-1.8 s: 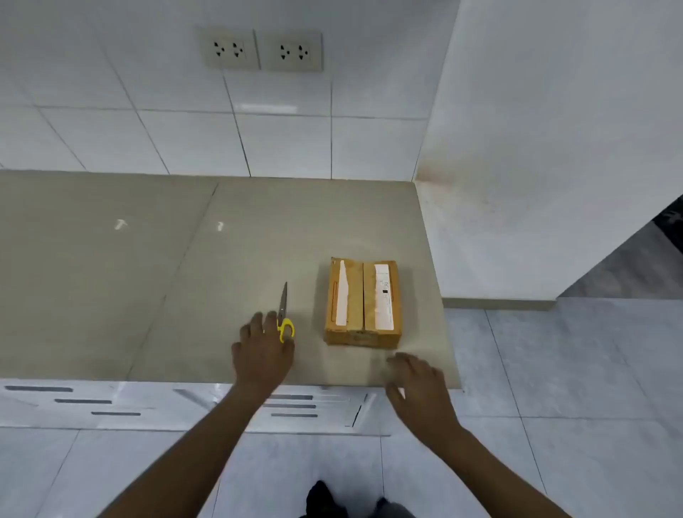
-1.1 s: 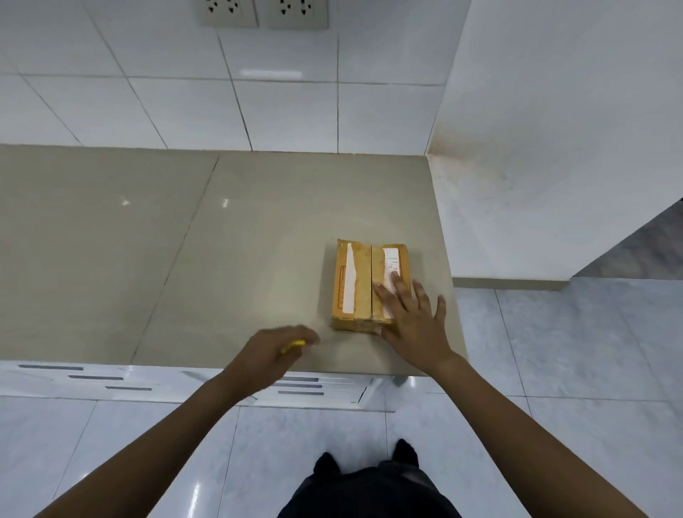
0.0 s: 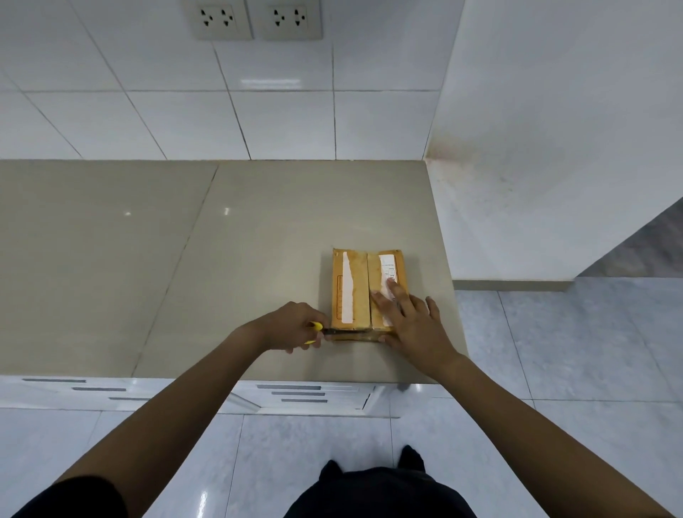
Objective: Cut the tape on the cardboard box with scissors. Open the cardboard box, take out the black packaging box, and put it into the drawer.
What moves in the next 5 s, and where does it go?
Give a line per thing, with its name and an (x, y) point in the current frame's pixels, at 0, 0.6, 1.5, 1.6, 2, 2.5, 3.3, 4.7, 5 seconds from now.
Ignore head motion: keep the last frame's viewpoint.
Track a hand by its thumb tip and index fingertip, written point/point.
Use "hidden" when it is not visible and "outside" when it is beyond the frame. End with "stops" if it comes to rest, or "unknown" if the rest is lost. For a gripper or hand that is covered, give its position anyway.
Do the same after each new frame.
yellow-handled scissors: (323, 331) (308, 302) (286, 322) stops
strip of clear tape: hidden hidden (391, 279) (413, 248) (491, 243) (522, 268) hidden hidden hidden
left hand: (316, 331)/(328, 337) (304, 309)/(316, 308) (381, 327)/(336, 275) (379, 325)/(335, 274) (377, 320)/(337, 274) (376, 317)/(335, 276) (320, 303)/(338, 299) (348, 349)/(323, 280) (347, 342)/(324, 282)
right hand: (379, 335)/(377, 291) (377, 339)/(383, 287) (400, 272)/(394, 281) (422, 251)/(416, 260) (508, 239)/(503, 238) (491, 261)/(486, 270) (371, 304)/(405, 273) (394, 273)/(393, 244) (381, 276)/(395, 258)

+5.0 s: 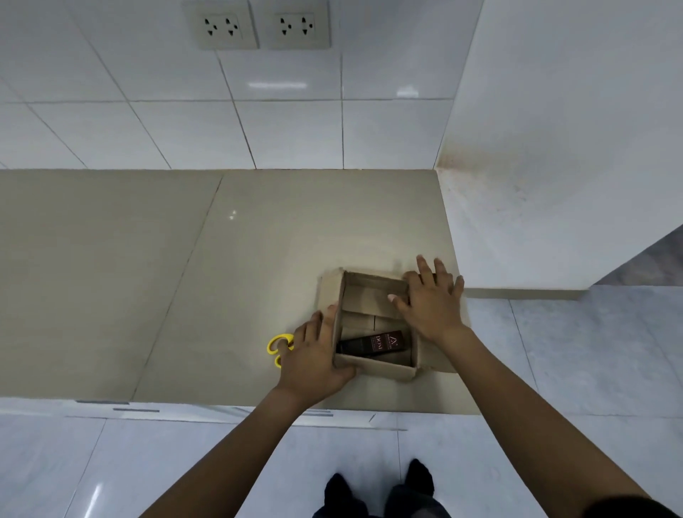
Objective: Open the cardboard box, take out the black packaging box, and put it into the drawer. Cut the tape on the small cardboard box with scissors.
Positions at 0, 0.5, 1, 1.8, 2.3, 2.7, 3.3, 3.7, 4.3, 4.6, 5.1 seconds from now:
yellow-handled scissors: (283, 346) (283, 346) (283, 346) (283, 346) (283, 346) (283, 346) (283, 346) (283, 346) (292, 332) (293, 357) (301, 300)
small brown cardboard box: (378, 325) (378, 307) (376, 305) (376, 305) (376, 305) (376, 305) (376, 305) (376, 295) (376, 292) (382, 300) (383, 300)
black packaging box: (372, 344) (370, 336) (319, 399) (307, 380) (314, 435) (312, 442) hidden hidden hidden hidden hidden
white drawer: (305, 407) (305, 407) (305, 407) (286, 410) (285, 437) (294, 403) stops
left hand: (356, 369)/(331, 303) (357, 355)/(332, 295) (272, 442)/(276, 447) (257, 426)/(294, 425) (254, 469)/(289, 473) (248, 463)/(288, 453) (287, 433)/(297, 443) (284, 389)/(295, 359) (281, 344)/(291, 331) (297, 356)/(302, 360) (313, 295)/(305, 302)
right hand: (392, 296)/(406, 276) (386, 344)/(390, 326) (339, 402)/(350, 377) (326, 380)/(339, 366) (336, 437)/(336, 420) (331, 441)/(333, 436) (373, 411)/(367, 383) (379, 367)/(383, 335) (409, 333)/(409, 328) (419, 275)/(406, 272) (398, 321)/(399, 262)

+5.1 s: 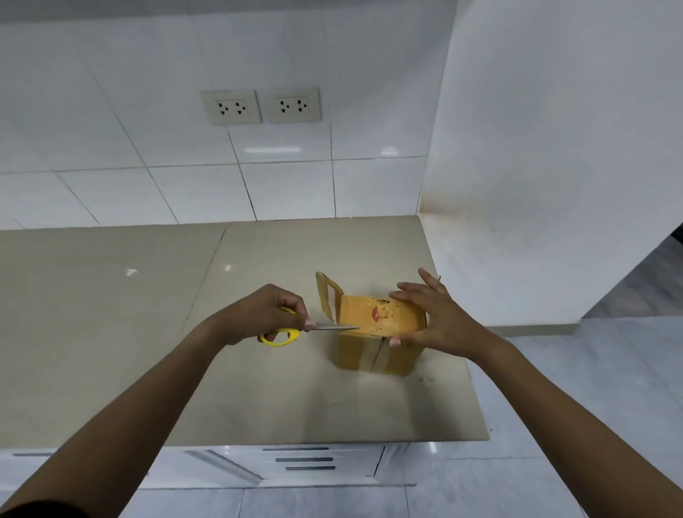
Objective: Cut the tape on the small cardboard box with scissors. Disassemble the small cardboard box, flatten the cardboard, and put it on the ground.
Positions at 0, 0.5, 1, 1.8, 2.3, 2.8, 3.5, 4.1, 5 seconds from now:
yellow-handled scissors: (303, 328) (321, 325) (326, 336) (285, 330) (285, 358) (285, 386) stops
small brown cardboard box: (378, 330) (377, 333) (378, 335) (374, 333) (375, 330) (370, 328) (352, 310) (324, 320) (331, 328)
strip of clear tape: (379, 354) (379, 354) (379, 354) (379, 354) (382, 346) (386, 350) (407, 352) (407, 272) hidden
left hand: (314, 323)/(307, 329) (336, 320)/(326, 326) (338, 331)/(322, 339) (287, 316)/(284, 337) (346, 339)/(366, 301) (389, 300)/(405, 294) (357, 289)/(350, 260) (282, 296)/(289, 307) (297, 298)/(299, 306)
right hand: (390, 343)/(389, 293) (382, 345)/(386, 288) (379, 350)/(388, 290) (380, 341)/(383, 308) (395, 331)/(399, 336) (397, 345)/(401, 347) (428, 352)/(427, 353) (444, 263)/(443, 261) (478, 395)/(508, 392)

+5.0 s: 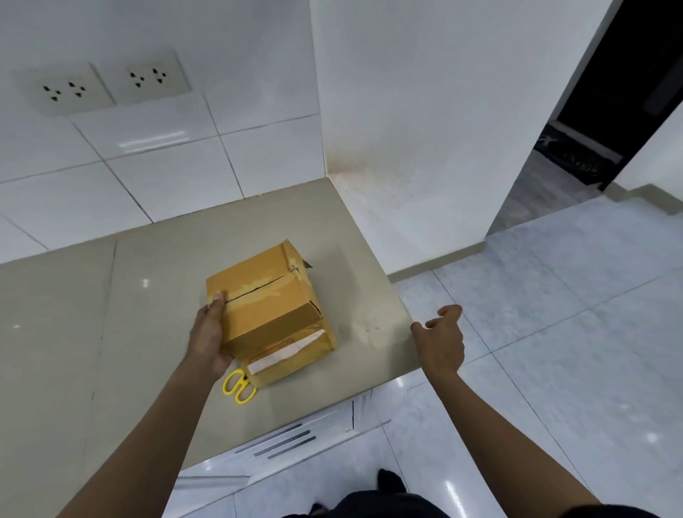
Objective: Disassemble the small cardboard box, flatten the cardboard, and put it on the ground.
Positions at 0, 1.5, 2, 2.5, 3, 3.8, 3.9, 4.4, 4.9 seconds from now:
small brown cardboard box: (270, 311) (270, 330) (273, 326) (253, 265) (272, 327) (269, 331) (270, 328) (326, 306) (483, 273)
left hand: (221, 292)/(227, 300) (271, 355)/(237, 312) (266, 318)/(229, 311) (169, 292)/(193, 274) (246, 366)/(239, 328) (211, 331)/(193, 338) (209, 324)/(197, 334) (249, 298)/(241, 289) (414, 260)/(406, 253)
right hand: (418, 326)/(441, 314) (258, 320)/(279, 234) (273, 282)/(284, 251) (326, 231)/(324, 200) (339, 335)/(346, 297) (317, 302)/(337, 281) (318, 301)/(337, 278) (393, 284)/(393, 261) (541, 253)/(535, 241)

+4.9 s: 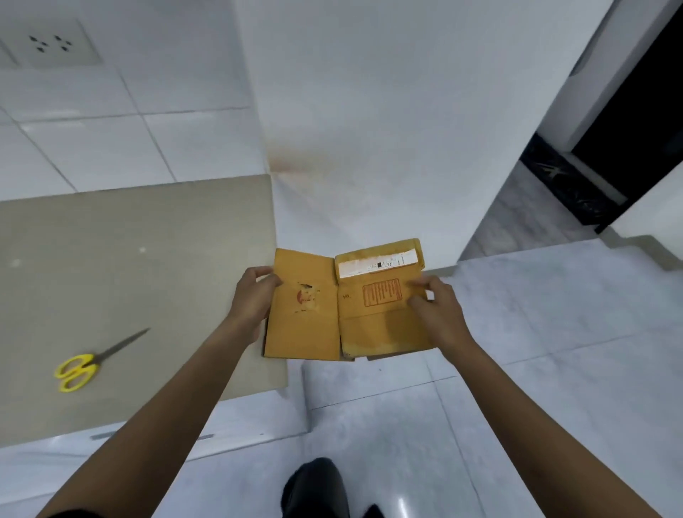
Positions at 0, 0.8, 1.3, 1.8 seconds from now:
small brown cardboard box: (346, 303) (397, 261) (379, 299) (369, 305)
left hand: (275, 277)/(275, 268) (367, 253)/(369, 252) (357, 293)/(358, 295) (354, 306)/(347, 302)
right hand: (411, 293)/(409, 279) (429, 252)/(427, 255) (400, 293)/(398, 292) (388, 302)/(387, 300)

